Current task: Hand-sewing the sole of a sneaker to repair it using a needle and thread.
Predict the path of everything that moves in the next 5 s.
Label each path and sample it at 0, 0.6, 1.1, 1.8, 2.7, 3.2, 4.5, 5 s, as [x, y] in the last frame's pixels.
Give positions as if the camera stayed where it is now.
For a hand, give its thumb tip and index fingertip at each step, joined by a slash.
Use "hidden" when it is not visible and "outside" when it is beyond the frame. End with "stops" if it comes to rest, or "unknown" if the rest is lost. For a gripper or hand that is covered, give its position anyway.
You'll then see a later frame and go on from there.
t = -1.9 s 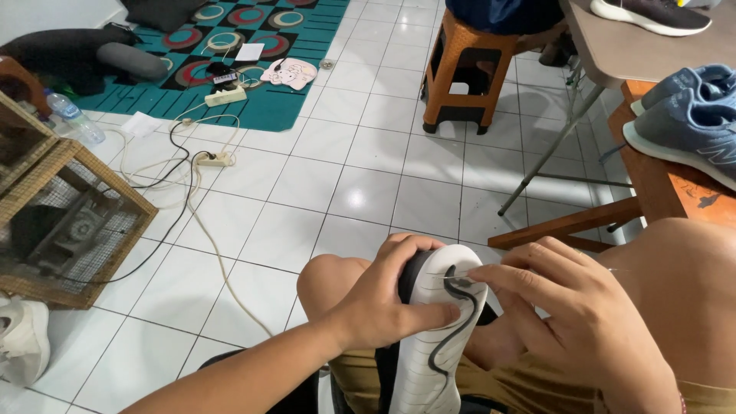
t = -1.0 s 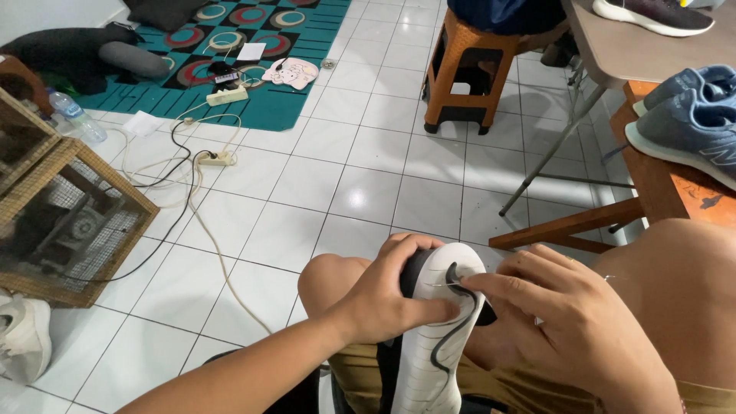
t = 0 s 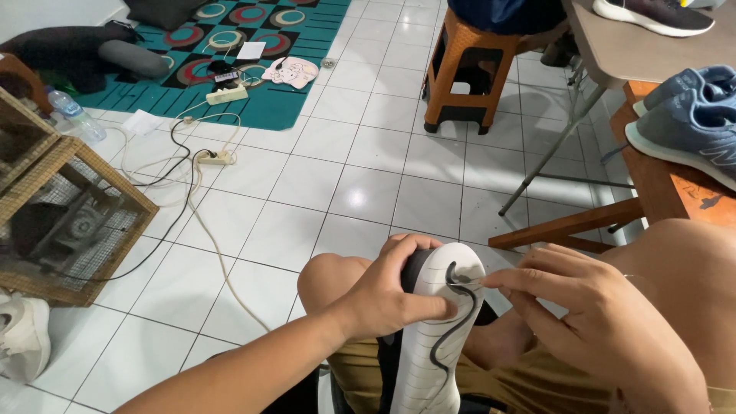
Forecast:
thin metal needle tool: [474, 283] [493, 290] [514, 276] [499, 281] [497, 272] [469, 270] stops
left hand: [451, 310]/[442, 256] [448, 316]/[443, 260] [443, 274]/[433, 253] [441, 268]/[438, 253] [432, 249]/[438, 258] [429, 241]/[438, 260] [431, 257]/[435, 256] [429, 258]/[433, 260]
right hand: [514, 294]/[483, 281] [527, 295]/[508, 290] [548, 277]/[532, 272] [530, 289]/[516, 275] [531, 277]/[514, 263] [511, 274]/[484, 266] [504, 277]/[477, 264] [511, 279]/[478, 269]

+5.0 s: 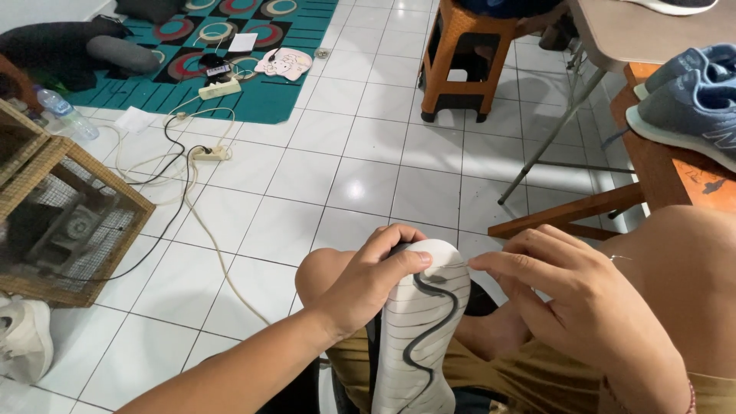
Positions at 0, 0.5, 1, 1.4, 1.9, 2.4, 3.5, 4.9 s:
thin metal needle tool: [463, 266] [493, 255] [486, 260] [486, 261] [485, 261] [487, 260] [482, 266] [466, 277]
left hand: [424, 253]/[428, 255] [414, 253]/[420, 254] [436, 270]/[422, 256] [437, 280]/[423, 254] [437, 276]/[424, 253] [436, 288]/[424, 254] [434, 270]/[425, 259] [430, 247]/[424, 253]
right hand: [508, 273]/[474, 264] [533, 263]/[506, 255] [527, 266]/[503, 254] [523, 269]/[502, 255] [523, 268]/[501, 254] [522, 268]/[501, 255] [519, 270]/[500, 260] [497, 281]/[477, 274]

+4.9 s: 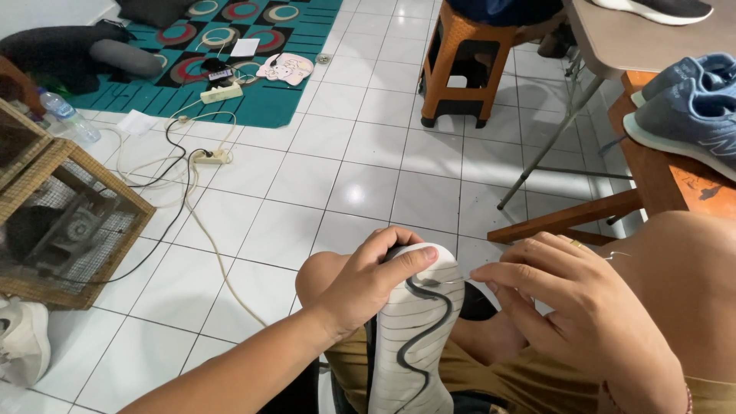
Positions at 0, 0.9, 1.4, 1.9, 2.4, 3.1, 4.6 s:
thin metal needle tool: [467, 281] [468, 279] [467, 279] [467, 279] [467, 279] [472, 262] [471, 270]
right hand: [497, 285]/[478, 277] [501, 283]/[481, 277] [501, 283]/[482, 277] [500, 284]/[481, 277] [499, 283]/[482, 278] [509, 268]/[487, 259] [510, 271]/[484, 267]

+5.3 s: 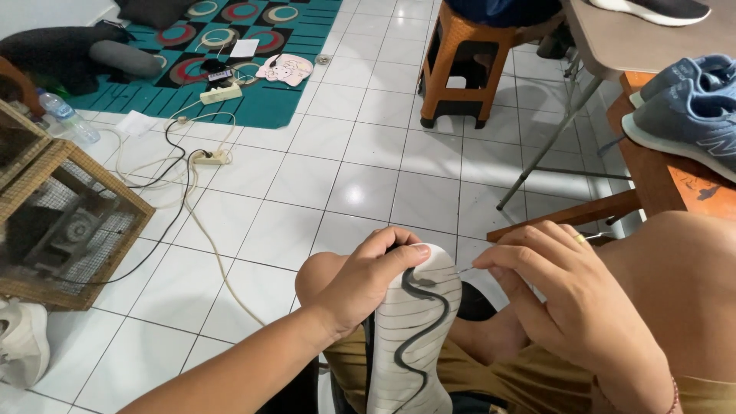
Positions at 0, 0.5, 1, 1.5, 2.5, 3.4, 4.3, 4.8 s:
thin metal needle tool: [468, 269] [462, 267] [457, 267] [457, 270] [473, 266] [452, 269] [473, 272] [469, 270]
left hand: [423, 246]/[421, 258] [422, 244]/[433, 244] [422, 245]/[433, 248] [425, 247]/[434, 253] stops
right hand: [501, 266]/[485, 264] [494, 267]/[477, 261] [488, 274]/[470, 262] [493, 272]/[474, 269] [509, 267]/[489, 263] [486, 276]/[465, 266] [507, 276]/[487, 269] [505, 274]/[484, 266]

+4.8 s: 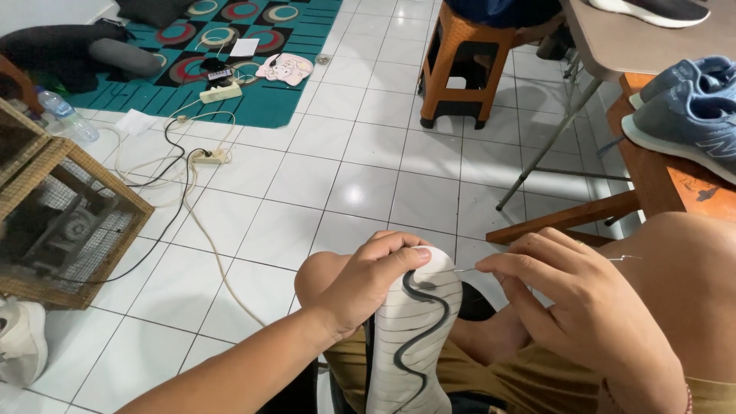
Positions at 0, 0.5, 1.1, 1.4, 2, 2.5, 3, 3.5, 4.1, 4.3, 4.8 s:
thin metal needle tool: [469, 270] [475, 269] [455, 270] [450, 270] [481, 271] [470, 300] [477, 309] stops
right hand: [506, 274]/[484, 267] [510, 273]/[490, 263] [487, 278]/[469, 266] [482, 279]/[464, 269] [514, 276]/[493, 268] [460, 314]/[445, 273] [471, 307]/[469, 299] stops

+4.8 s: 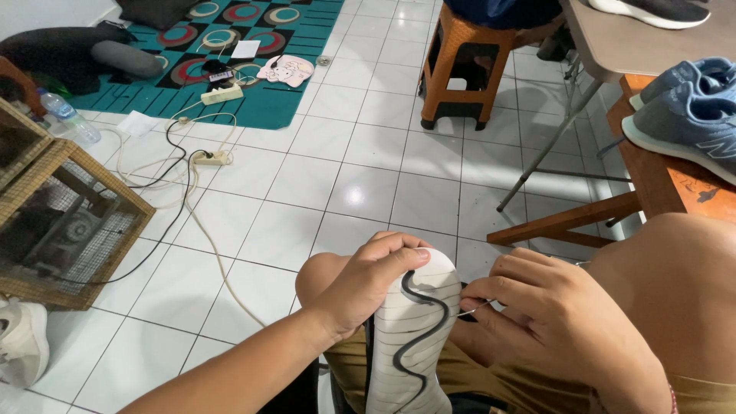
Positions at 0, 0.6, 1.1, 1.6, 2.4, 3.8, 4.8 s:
black sneaker with white sole: [412, 331] [411, 330] [410, 329] [410, 331] [410, 331] [408, 328] [448, 282]
thin metal needle tool: [477, 308] [477, 308] [475, 308] [476, 308] [475, 309] [483, 293] hidden
left hand: [422, 251]/[434, 253] [421, 249]/[434, 253] [419, 248]/[432, 254] [420, 249]/[432, 252] [421, 251]/[433, 253] [431, 268]/[428, 248] [380, 209]/[371, 177]
right hand: [470, 304]/[473, 300] [469, 303]/[471, 299] [469, 305]/[470, 298] [468, 305]/[471, 300] [468, 304]/[470, 301] [482, 291]/[478, 282] [470, 263]/[476, 211]

